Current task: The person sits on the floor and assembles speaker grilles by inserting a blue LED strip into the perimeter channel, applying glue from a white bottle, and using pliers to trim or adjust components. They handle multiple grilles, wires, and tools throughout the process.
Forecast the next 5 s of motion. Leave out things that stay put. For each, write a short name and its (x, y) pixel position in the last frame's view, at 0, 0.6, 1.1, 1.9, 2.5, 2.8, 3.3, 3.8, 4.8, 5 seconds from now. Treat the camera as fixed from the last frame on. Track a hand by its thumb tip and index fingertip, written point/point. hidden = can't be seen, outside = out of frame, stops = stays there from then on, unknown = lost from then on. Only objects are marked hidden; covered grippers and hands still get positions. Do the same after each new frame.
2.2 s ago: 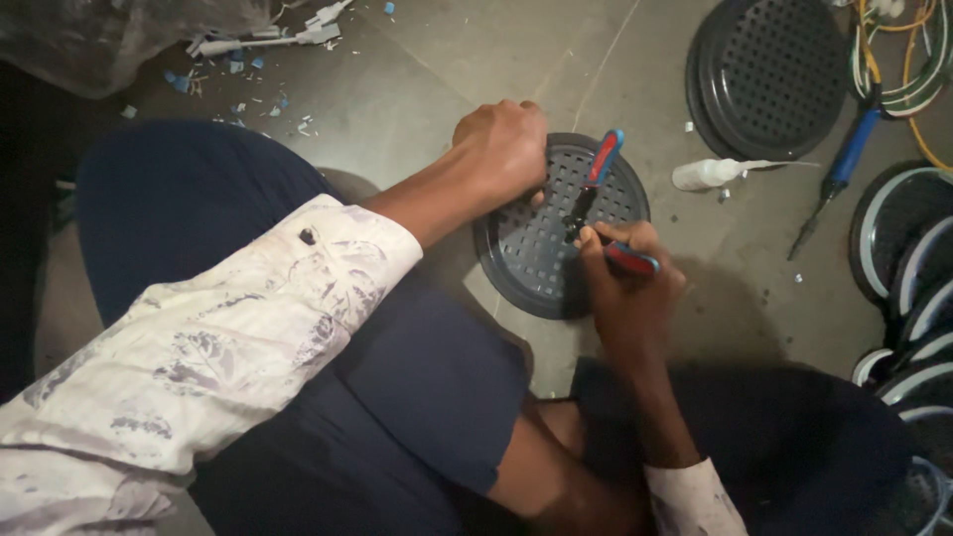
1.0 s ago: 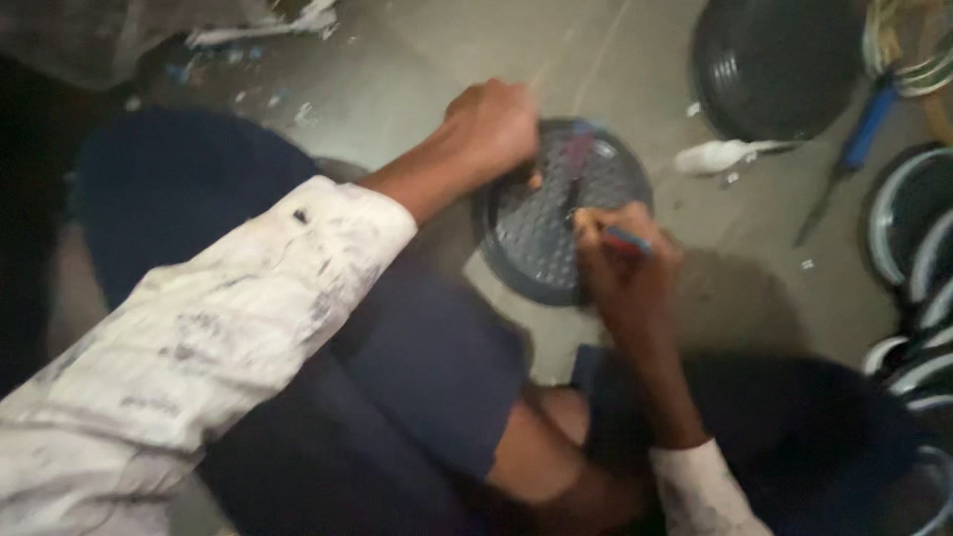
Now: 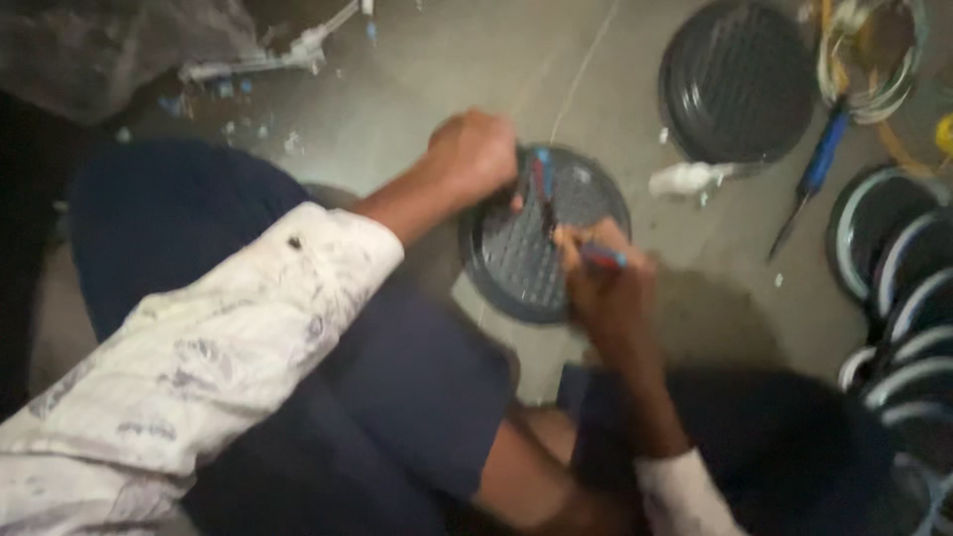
black perforated round grille: (546, 232) (555, 237) (549, 239) (557, 226) (567, 233) (564, 223) (576, 224) (574, 239) (572, 220) (568, 225)
red and blue handled pliers: (552, 228) (581, 224) (589, 231) (532, 232) (506, 244) (502, 234) (519, 229) (524, 249) (528, 264) (527, 268)
left hand: (514, 169)/(499, 158) (513, 171)/(491, 157) (512, 167)/(499, 149) (502, 170)/(488, 156) (490, 130)/(487, 119) (491, 159)/(477, 123) (492, 121)/(489, 108) (492, 136)/(489, 113) (493, 129)/(486, 109) (491, 167)/(477, 144)
right hand: (569, 238)/(578, 239) (584, 243)/(593, 241) (602, 234)/(610, 224) (553, 249)/(552, 235) (521, 252)/(520, 234) (523, 249)/(518, 229) (531, 254)/(528, 234) (533, 244)/(534, 222) (544, 284)/(549, 269) (542, 284)/(546, 271)

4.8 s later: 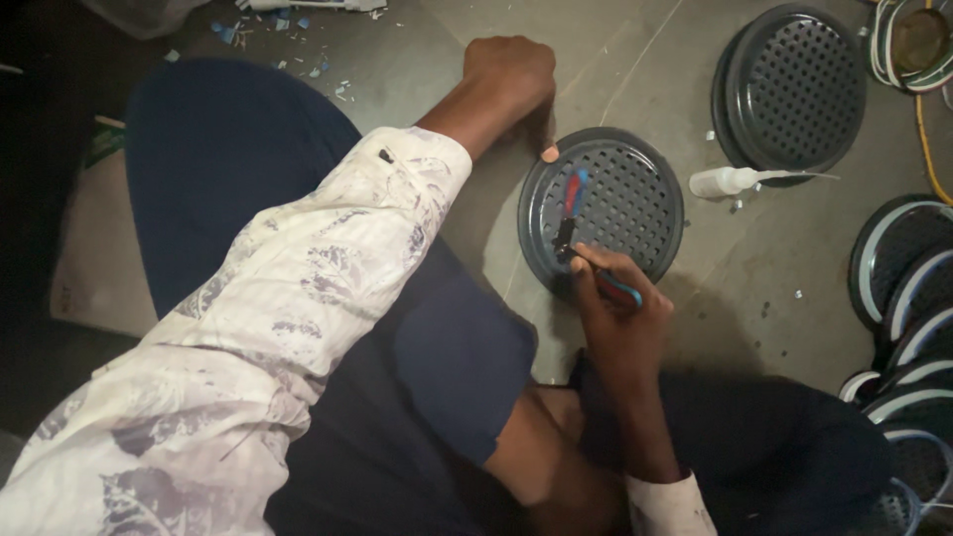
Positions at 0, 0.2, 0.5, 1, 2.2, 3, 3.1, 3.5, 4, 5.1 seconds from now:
red and blue handled pliers: (566, 246) (566, 251) (566, 245) (573, 261) (598, 270) (630, 243) (615, 251) (620, 254) (626, 246) (604, 247)
left hand: (537, 112)/(531, 91) (532, 149)/(519, 124) (539, 95)/(534, 82) (542, 100)/(539, 85) (546, 101)/(540, 88) (547, 154)/(518, 124) (546, 149)/(526, 122) (529, 139)/(534, 96) (533, 108)/(530, 100) (550, 100)/(538, 97)
right hand: (580, 267)/(586, 253) (578, 267)/(582, 255) (583, 268)/(585, 253) (588, 266)/(587, 258) (603, 288)/(605, 270) (624, 263)/(631, 259) (619, 262)/(624, 260) (619, 259)/(626, 260) (611, 264)/(617, 268) (604, 251)/(609, 251)

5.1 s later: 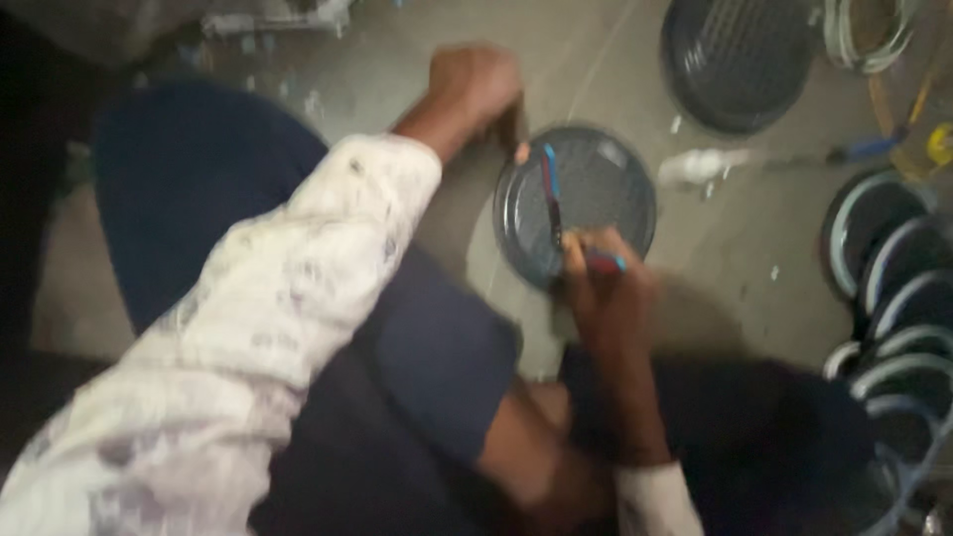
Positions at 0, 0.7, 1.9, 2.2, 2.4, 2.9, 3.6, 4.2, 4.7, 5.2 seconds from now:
black perforated round grille: (575, 208) (577, 210) (568, 219) (558, 217) (558, 203) (546, 224) (503, 223) (514, 198) (521, 180) (551, 200)
red and blue handled pliers: (560, 238) (591, 252) (807, 267) (847, 225) stops
blue and white LED strip with wire: hidden hidden hidden hidden hidden hidden hidden hidden outside (538, 112)
left hand: (521, 95)/(509, 93) (506, 108)/(493, 107) (516, 164)/(472, 138) (527, 166)/(494, 141) (531, 167)/(508, 136) (534, 141)/(490, 129) outside outside outside (525, 247)/(551, 228)
right hand: (581, 240)/(587, 240) (592, 257)/(595, 253) (812, 279)/(809, 296) (648, 266)/(652, 280) (624, 245)/(634, 246) (619, 241)/(636, 221) (588, 240)/(610, 226) (602, 196)/(620, 195) (601, 184)/(622, 178) (623, 193)/(617, 211)

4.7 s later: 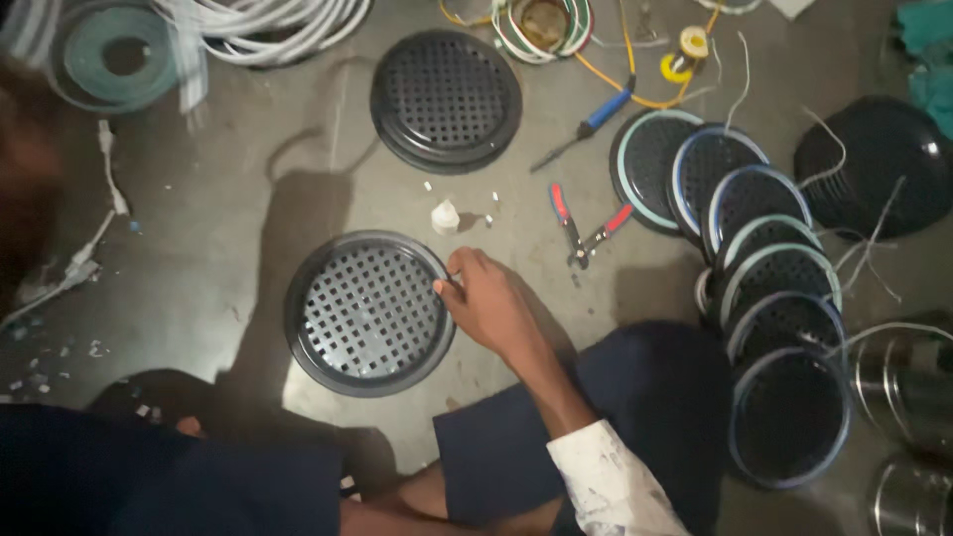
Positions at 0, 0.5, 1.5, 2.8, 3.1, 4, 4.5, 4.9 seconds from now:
black perforated round grille: (371, 313) (394, 325) (394, 325) (394, 325) (394, 325) (394, 325) (402, 366) (402, 361)
blue and white LED strip with wire: (185, 45) (343, 262) (348, 266) (382, 251) (314, 276) (384, 408) (400, 437) (402, 430)
left hand: (109, 201)/(83, 187) (391, 377)/(408, 346) (288, 301)/(315, 288) (361, 324)/(334, 299) (334, 300)/(296, 298) (366, 316)/(333, 283) (369, 312)/(346, 301) (373, 319)/(338, 306)
right hand: (436, 284)/(453, 267) (439, 298)/(453, 305) (442, 327)/(441, 302) (463, 326)/(479, 300) (465, 320)/(479, 295) (454, 355)/(489, 350) (472, 328)/(485, 324) (470, 327)/(487, 325)

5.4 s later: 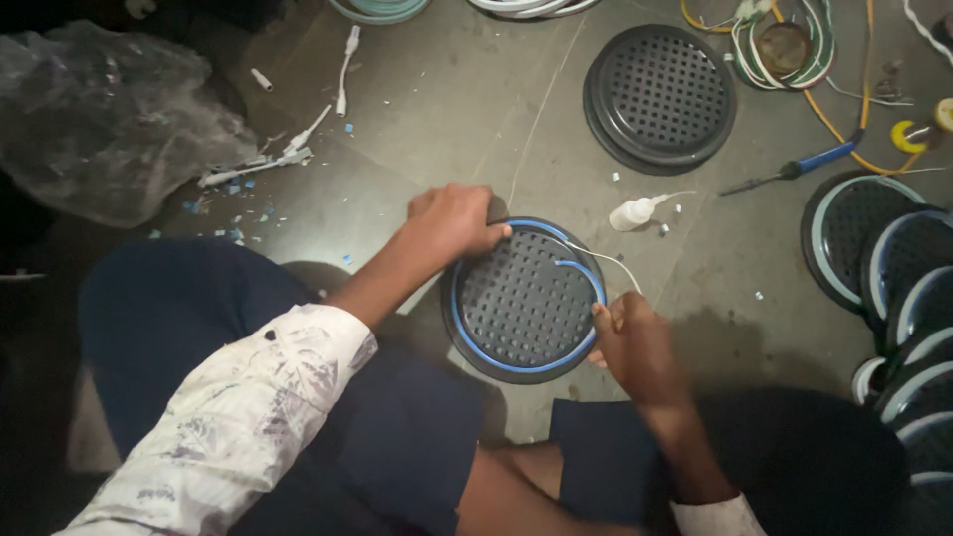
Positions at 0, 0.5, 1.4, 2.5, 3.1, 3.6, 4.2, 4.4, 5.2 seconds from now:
white glue bottle: (631, 214) (631, 214) (664, 193) (718, 247) (712, 249) (683, 244) (657, 257) (651, 259) (643, 259)
left hand: (505, 234)/(480, 212) (493, 244)/(473, 218) (517, 224)/(546, 209) (507, 226)/(537, 212) stops
right hand: (594, 307)/(607, 321) (585, 295)/(610, 294) (649, 210)/(657, 197) (705, 259)/(712, 243) (698, 263)/(723, 233) (675, 258)/(694, 226) (657, 271)/(666, 241) (650, 270)/(658, 241) (642, 271)/(647, 243)

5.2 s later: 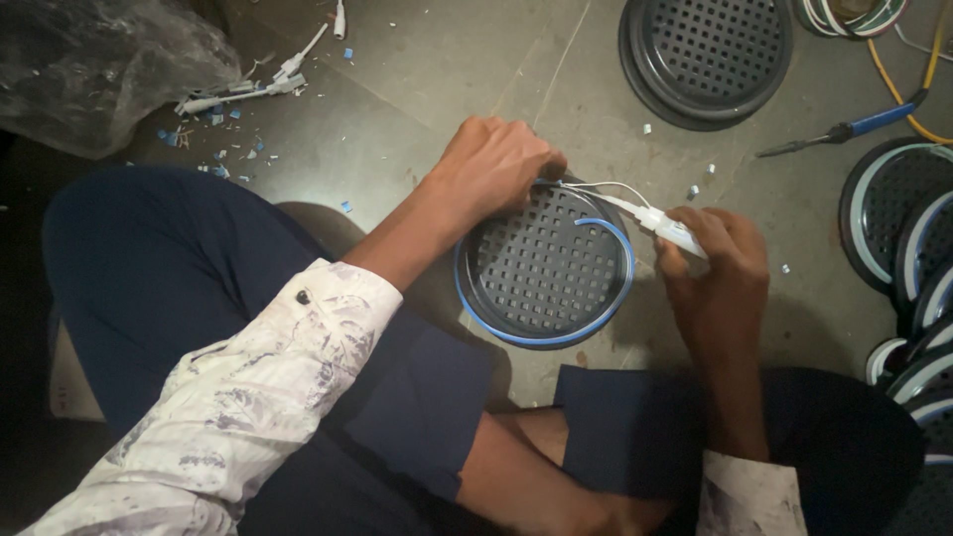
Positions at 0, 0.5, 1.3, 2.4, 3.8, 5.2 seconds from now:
blue and white LED strip with wire: (508, 337) (510, 337) (513, 336) (518, 320) (519, 320) (512, 306)
white glue bottle: (672, 231) (665, 230) (761, 201) (752, 209) stops
left hand: (521, 187)/(555, 168) (525, 189)/(553, 171) (527, 189)/(556, 173) (524, 196)/(556, 168) (498, 220)/(554, 172) (513, 166)/(541, 153)
right hand: (667, 243)/(676, 214) (663, 246)/(671, 214) (743, 215)/(774, 201) (647, 249)/(650, 248) (637, 241)/(641, 241) (646, 261)/(658, 265)

